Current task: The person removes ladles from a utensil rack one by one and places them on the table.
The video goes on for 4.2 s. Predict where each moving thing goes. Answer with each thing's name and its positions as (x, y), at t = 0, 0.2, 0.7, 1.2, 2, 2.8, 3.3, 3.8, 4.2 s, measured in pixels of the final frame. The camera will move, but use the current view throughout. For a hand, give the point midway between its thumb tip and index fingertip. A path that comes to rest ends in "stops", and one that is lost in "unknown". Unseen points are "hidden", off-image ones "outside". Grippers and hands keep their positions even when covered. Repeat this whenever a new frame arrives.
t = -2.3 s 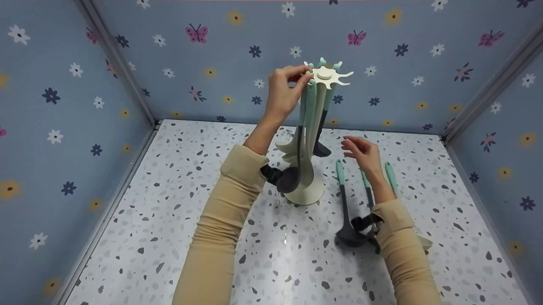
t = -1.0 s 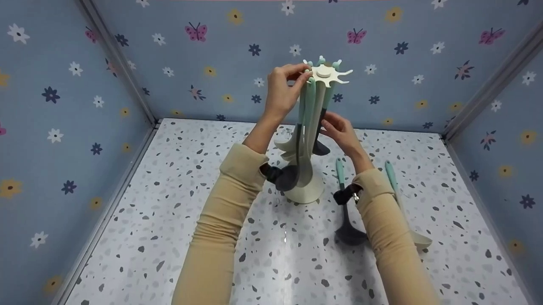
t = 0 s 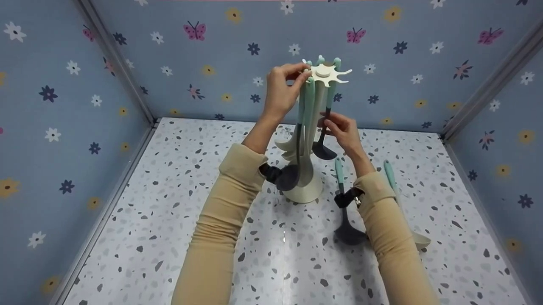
black ladle with mint handle: (327, 117) (329, 115) (345, 113) (376, 120) (410, 145) (429, 175) (432, 191) (431, 199) (427, 204)
right hand: (317, 115) (320, 113) (335, 112) (366, 119) (403, 140) (420, 170) (422, 186) (423, 196) (419, 200)

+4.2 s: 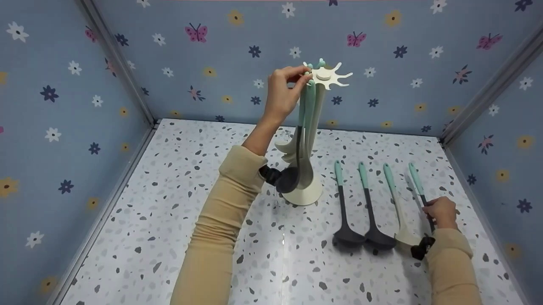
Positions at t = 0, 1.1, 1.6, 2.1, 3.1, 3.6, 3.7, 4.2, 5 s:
black ladle with mint handle: (427, 207) (422, 210) (421, 210) (454, 252) stops
right hand: (418, 204) (416, 208) (415, 206) (403, 185) (381, 140) (372, 119) (370, 114) (357, 92) (332, 76)

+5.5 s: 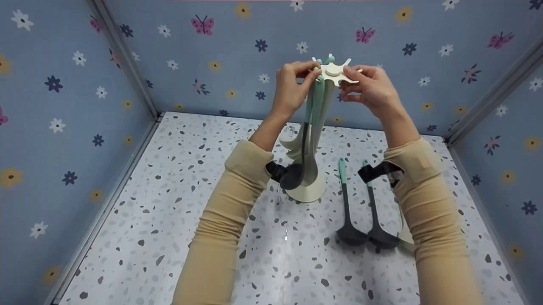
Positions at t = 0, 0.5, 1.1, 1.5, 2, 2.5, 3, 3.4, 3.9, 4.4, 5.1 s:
black ladle with mint handle: (305, 131) (305, 131) (305, 131) (305, 131) (305, 131) (305, 131) (305, 131) (304, 131) (306, 131) (303, 131) (286, 127)
left hand: (315, 65) (315, 66) (315, 65) (315, 62) (302, 71) (295, 106) (295, 135) (299, 144) (300, 145) (296, 144) (282, 141)

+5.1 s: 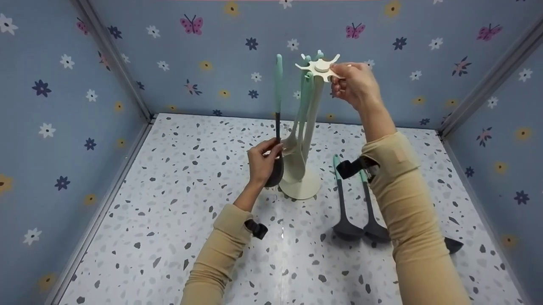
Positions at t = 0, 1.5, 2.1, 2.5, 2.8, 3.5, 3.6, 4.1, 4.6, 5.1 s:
black ladle with mint handle: (277, 125) (260, 175) (262, 186) stops
left hand: (275, 139) (255, 181) (256, 190) (255, 191) (255, 191) (256, 191) (256, 190) (263, 175) (277, 163) (290, 149)

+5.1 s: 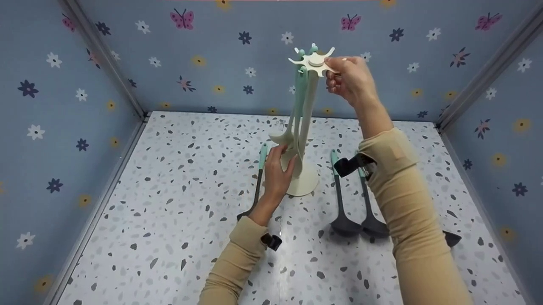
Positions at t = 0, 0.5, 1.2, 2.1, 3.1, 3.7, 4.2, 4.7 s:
cream ladle with mint handle: (296, 130) (297, 129) (297, 129) (294, 129) (263, 137) (242, 156) (234, 173) (234, 180)
left hand: (286, 146) (290, 133) (292, 135) (291, 139) (259, 148) (236, 164) (226, 176) (224, 182)

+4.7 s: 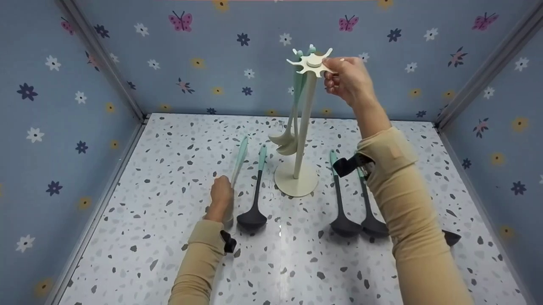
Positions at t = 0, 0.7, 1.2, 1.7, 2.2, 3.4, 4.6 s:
cream ladle with mint handle: (233, 181) (233, 187) (233, 187) (234, 186) (229, 213) stops
left hand: (223, 183) (226, 184) (228, 186) (226, 183) (242, 159) (279, 60) (296, 68)
right hand: (316, 61) (316, 62) (316, 61) (316, 62) (320, 59) (328, 67) (334, 60)

